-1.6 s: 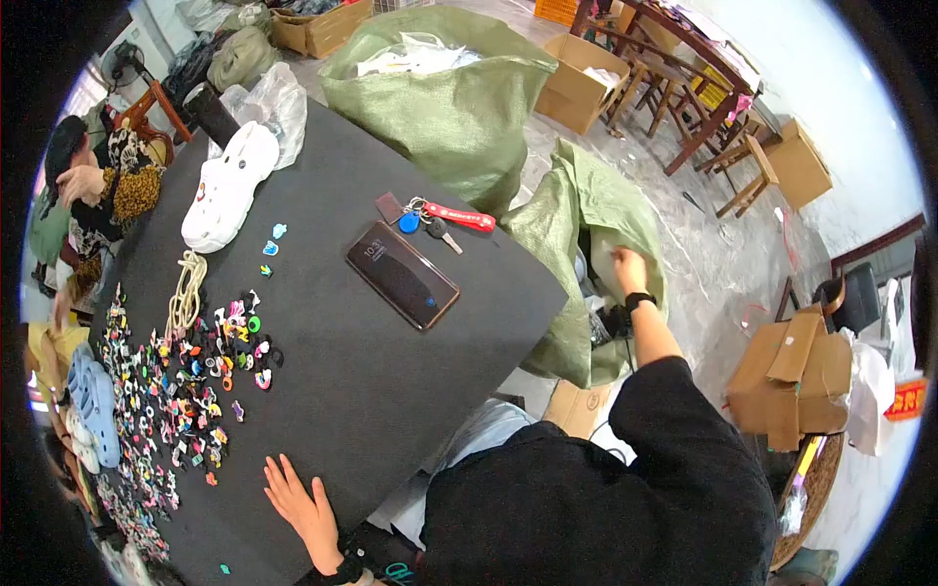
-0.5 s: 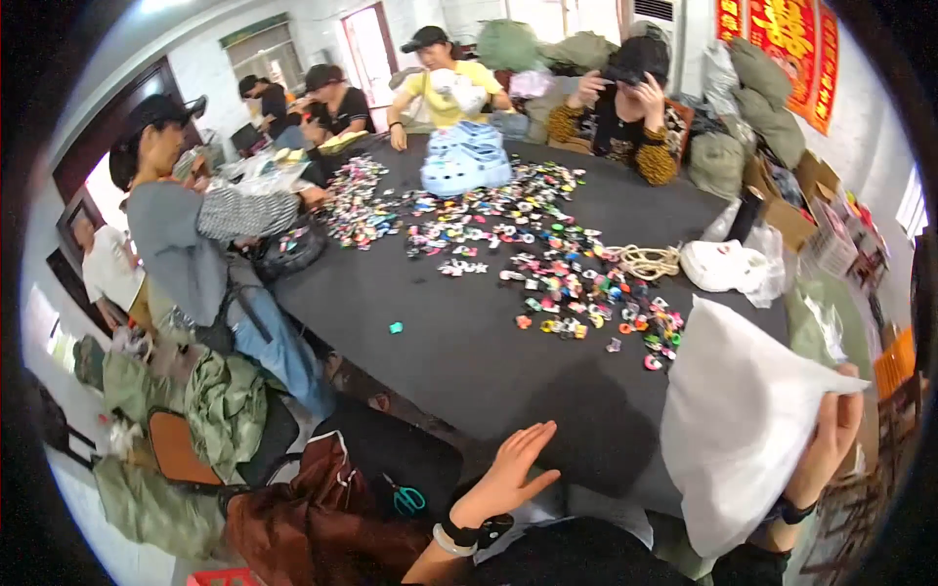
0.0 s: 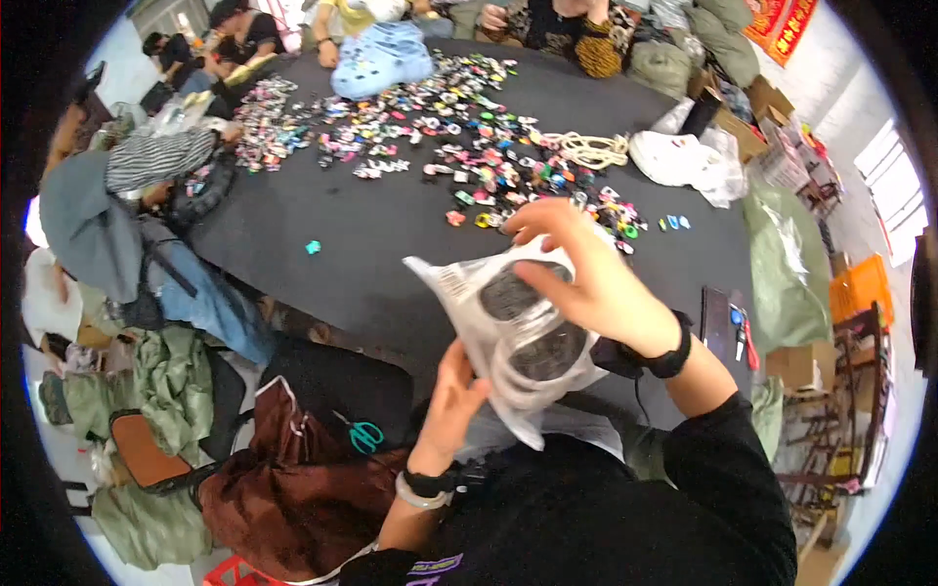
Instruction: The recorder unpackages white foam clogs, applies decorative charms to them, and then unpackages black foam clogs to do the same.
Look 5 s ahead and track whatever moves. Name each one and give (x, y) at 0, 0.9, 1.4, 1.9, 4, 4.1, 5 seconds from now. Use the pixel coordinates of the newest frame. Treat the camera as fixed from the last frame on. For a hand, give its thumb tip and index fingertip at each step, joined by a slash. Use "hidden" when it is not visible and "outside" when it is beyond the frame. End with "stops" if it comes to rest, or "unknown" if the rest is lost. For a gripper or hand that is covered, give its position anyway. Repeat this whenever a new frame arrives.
translucent plastic shoe bag: (513, 334) (533, 325) (528, 337) (521, 347) (546, 343) (546, 344) (495, 338)
white foam clog with round pink charm: (520, 286) (532, 278) (535, 285) (509, 295) (536, 303) (536, 302) (476, 285)
white foam clog with cupcake charm: (545, 356) (559, 347) (565, 350) (559, 357) (590, 348) (589, 347) (549, 331)
left hand: (491, 383)/(475, 331) (457, 417)/(463, 410) (476, 439)/(477, 444) (418, 286)/(421, 281) (506, 417)/(504, 416) (504, 420)/(502, 420) (425, 422)/(411, 359)
right hand: (540, 265)/(528, 228) (637, 371)/(650, 337) (524, 458)/(547, 440) (437, 254)/(441, 243) (591, 422)/(603, 435) (592, 421)/(602, 433) (589, 418)/(603, 419)

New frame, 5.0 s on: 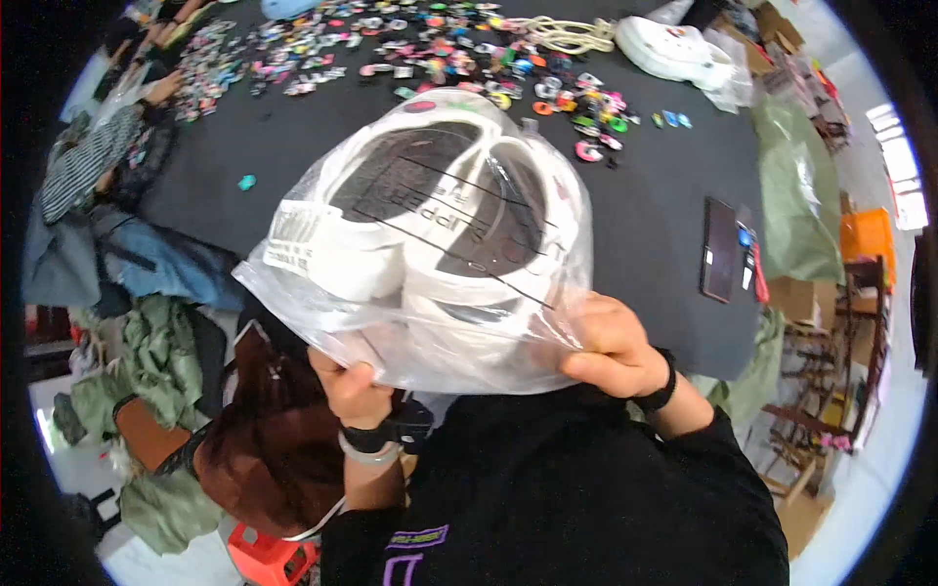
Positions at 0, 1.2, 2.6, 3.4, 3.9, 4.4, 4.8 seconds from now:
translucent plastic shoe bag: (425, 256) (483, 244) (510, 303) (486, 271) (448, 236) (440, 134) (383, 175)
white foam clog with round pink charm: (393, 190) (422, 247) (434, 300) (405, 267) (368, 209) (379, 136) (328, 198)
white foam clog with cupcake charm: (498, 242) (515, 195) (558, 245) (532, 219) (531, 246) (521, 179) (476, 209)
left hand: (356, 368)/(338, 291) (458, 375)/(455, 377) (348, 279)/(393, 255) (294, 177)/(337, 162) (476, 381)/(432, 300) (439, 301)/(430, 265) (496, 320)/(495, 291)
right hand: (552, 364)/(573, 363) (627, 233)/(639, 235) (586, 400)/(560, 367) (581, 366)/(564, 300) (461, 210)/(435, 155) (459, 160)/(427, 103) (459, 156)/(417, 126)

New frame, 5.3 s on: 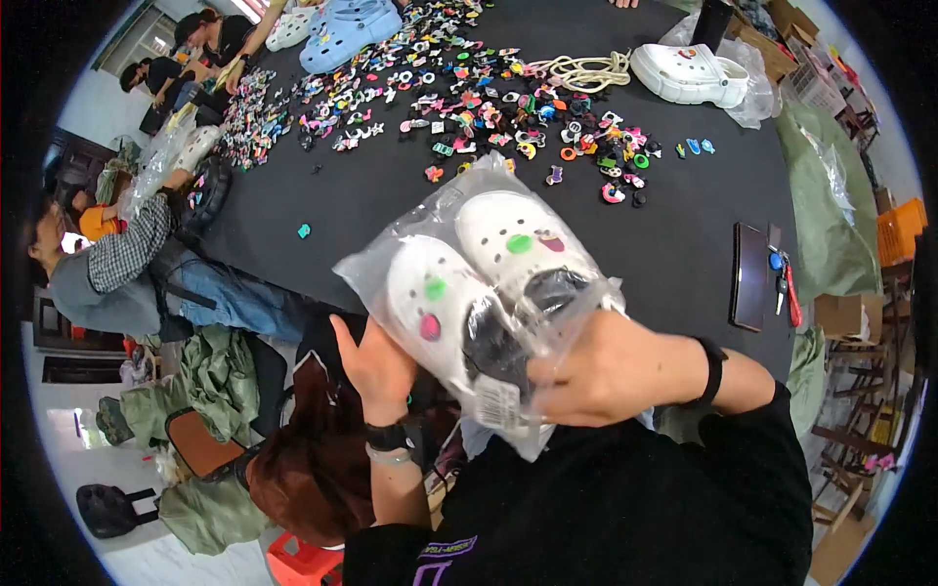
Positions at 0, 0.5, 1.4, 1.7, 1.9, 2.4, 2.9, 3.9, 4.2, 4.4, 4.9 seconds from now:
translucent plastic shoe bag: (476, 300) (501, 290) (491, 288) (482, 283) (443, 244) (424, 222) (403, 232) (369, 291) (352, 304) (339, 331) (372, 438)
white foam clog with round pink charm: (451, 322) (481, 333) (481, 345) (471, 342) (450, 306) (443, 247) (470, 256) (564, 250) (494, 252) stops
white foam clog with cupcake charm: (531, 264) (556, 261) (547, 260) (553, 261) (605, 267) (665, 246) (665, 246) (662, 238) (553, 182) (546, 186) (557, 199)
thin plastic tie: hidden (584, 443) (603, 396) (600, 364) (598, 342) (590, 288) stops
left hand: (340, 309)/(394, 274) (367, 254)/(400, 239) (443, 156)/(462, 174) (454, 159)/(458, 164) (369, 147)/(372, 150) (319, 209)/(333, 209) (311, 237)/(314, 238) (354, 374)/(363, 358) (325, 387)/(323, 375) (318, 418)/(307, 406) (325, 496)/(312, 486)
right hand: (558, 412)/(555, 401) (618, 417)/(613, 405) (610, 333)/(633, 277) (608, 314)/(618, 261) (672, 313)/(678, 259) (740, 271)/(757, 225) (550, 304)/(560, 274) (663, 282)/(647, 251) (570, 239)/(542, 217) (581, 252)/(555, 229) (458, 419)/(436, 345)

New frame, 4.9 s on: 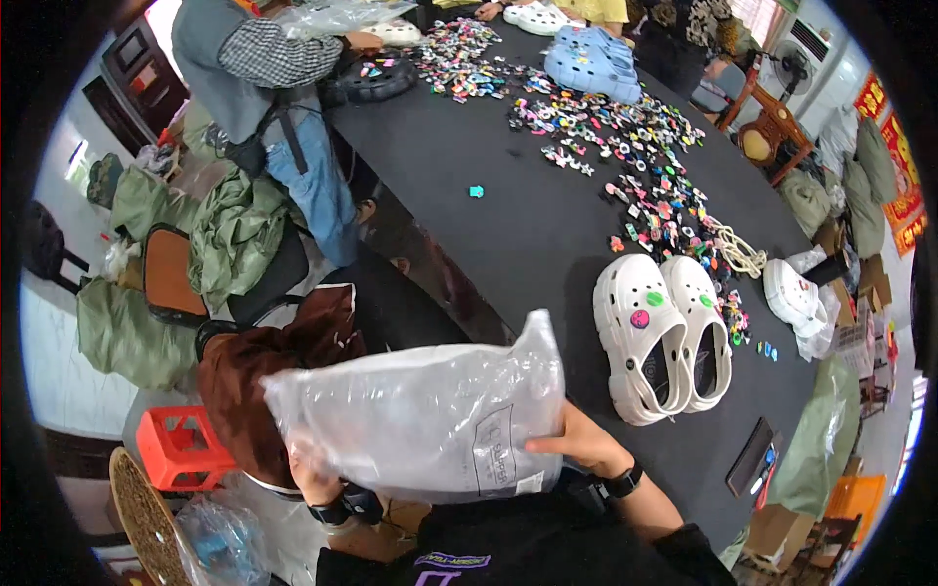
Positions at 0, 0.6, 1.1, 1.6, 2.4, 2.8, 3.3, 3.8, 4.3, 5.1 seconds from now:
translucent plastic shoe bag: (425, 418) (462, 398) (520, 413) (447, 443) (501, 400) (555, 427) (617, 435) (690, 365) (694, 354) (641, 381)
white foam clog with round pink charm: (640, 337) (640, 337) (640, 337) (640, 337) (640, 337) (640, 337) (640, 337) (633, 334) (626, 330) (580, 322)
left hand: (318, 440)/(312, 422) (361, 429)/(347, 389) (503, 470)/(514, 440) (451, 443)/(443, 408) (530, 448)/(554, 382) (566, 437)/(571, 429) (636, 450)/(655, 406) (633, 427)/(654, 409) (635, 414)/(645, 404) (513, 355)/(505, 326)
right hand: (525, 446)/(532, 374) (565, 431)/(550, 391) (565, 479)/(518, 468) (510, 527)/(505, 422) (566, 469)/(566, 436) (601, 439)/(616, 374) (697, 456)/(691, 416) (728, 379)/(721, 352) (698, 398)/(709, 328) (633, 416)/(652, 377)

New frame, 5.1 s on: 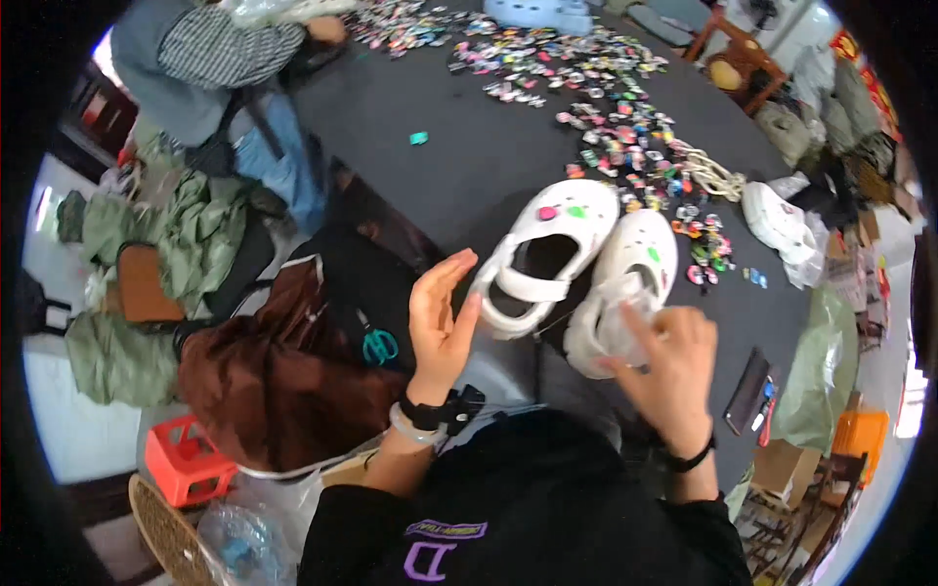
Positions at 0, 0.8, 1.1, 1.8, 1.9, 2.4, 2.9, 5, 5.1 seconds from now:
teal-handled scissors: (377, 341) (382, 337) (403, 346) (448, 432) (459, 428) (451, 410) (373, 334) stops
thin plastic tie: (542, 331) hidden hidden (511, 355) (512, 361) (522, 367) hidden hidden hidden
left hand: (479, 296)/(466, 264) (394, 340)/(378, 342) (406, 347)/(409, 349) (456, 457)/(454, 410) (465, 457)/(463, 409) (457, 426)/(456, 398) (367, 351)/(363, 357) (367, 508)/(370, 520) (361, 512)/(362, 526)
right hand: (618, 355)/(635, 310) (605, 356)/(619, 315) (555, 360)/(558, 339) (544, 394)/(549, 390) (547, 392)/(553, 389) (557, 399)/(552, 394) (460, 467)/(446, 470) (517, 397)/(495, 382) (521, 409)/(496, 392)

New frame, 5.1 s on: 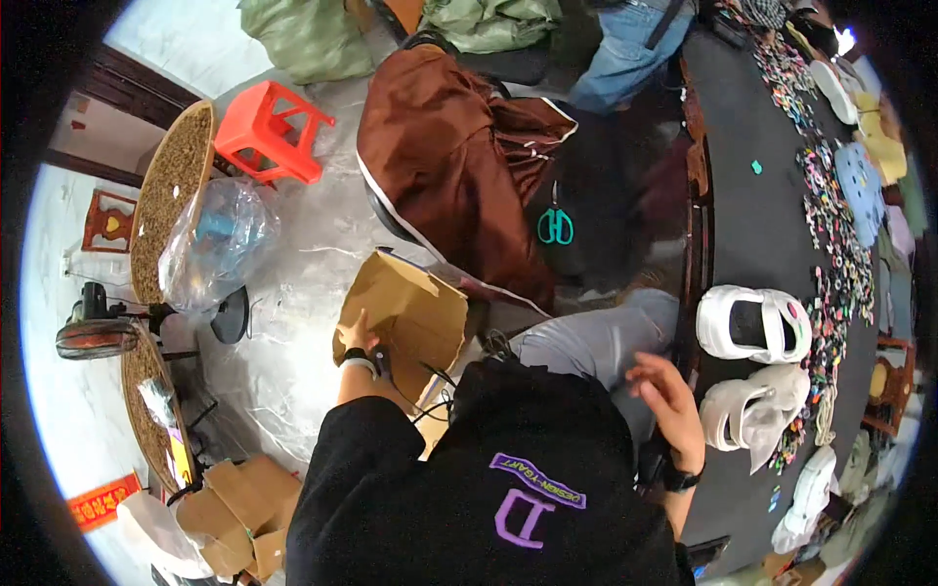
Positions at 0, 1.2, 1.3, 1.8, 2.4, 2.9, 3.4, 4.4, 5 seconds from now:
translucent plastic shoe bag: (765, 422) (765, 422) (765, 422) (765, 422) (758, 405) (756, 368) (730, 399) (770, 254) (770, 254)
white foam clog with round pink charm: (753, 324) (761, 327) (756, 322) (752, 322) (754, 313) (774, 303) (760, 379) (778, 353) (778, 353)
white foam clog with cupcake charm: (753, 407) (753, 407) (753, 407) (750, 399) (754, 392) (743, 377) (707, 416) (753, 310) (753, 310)
left hand: (363, 310)/(346, 320) (744, 398)/(779, 361) (734, 397)/(768, 361) (718, 395)/(765, 345) (732, 373)/(765, 339) (766, 326)/(768, 314) (747, 377)/(757, 368) (800, 241)/(809, 240) (768, 309)/(772, 280)
right hand: (641, 389)/(639, 359) (755, 438)/(767, 425) (746, 442)/(765, 429) (737, 436)/(760, 427) (739, 425)/(757, 414) (748, 428)/(757, 424) (777, 450)/(776, 418) (743, 428)/(761, 411) (751, 434)/(763, 416)

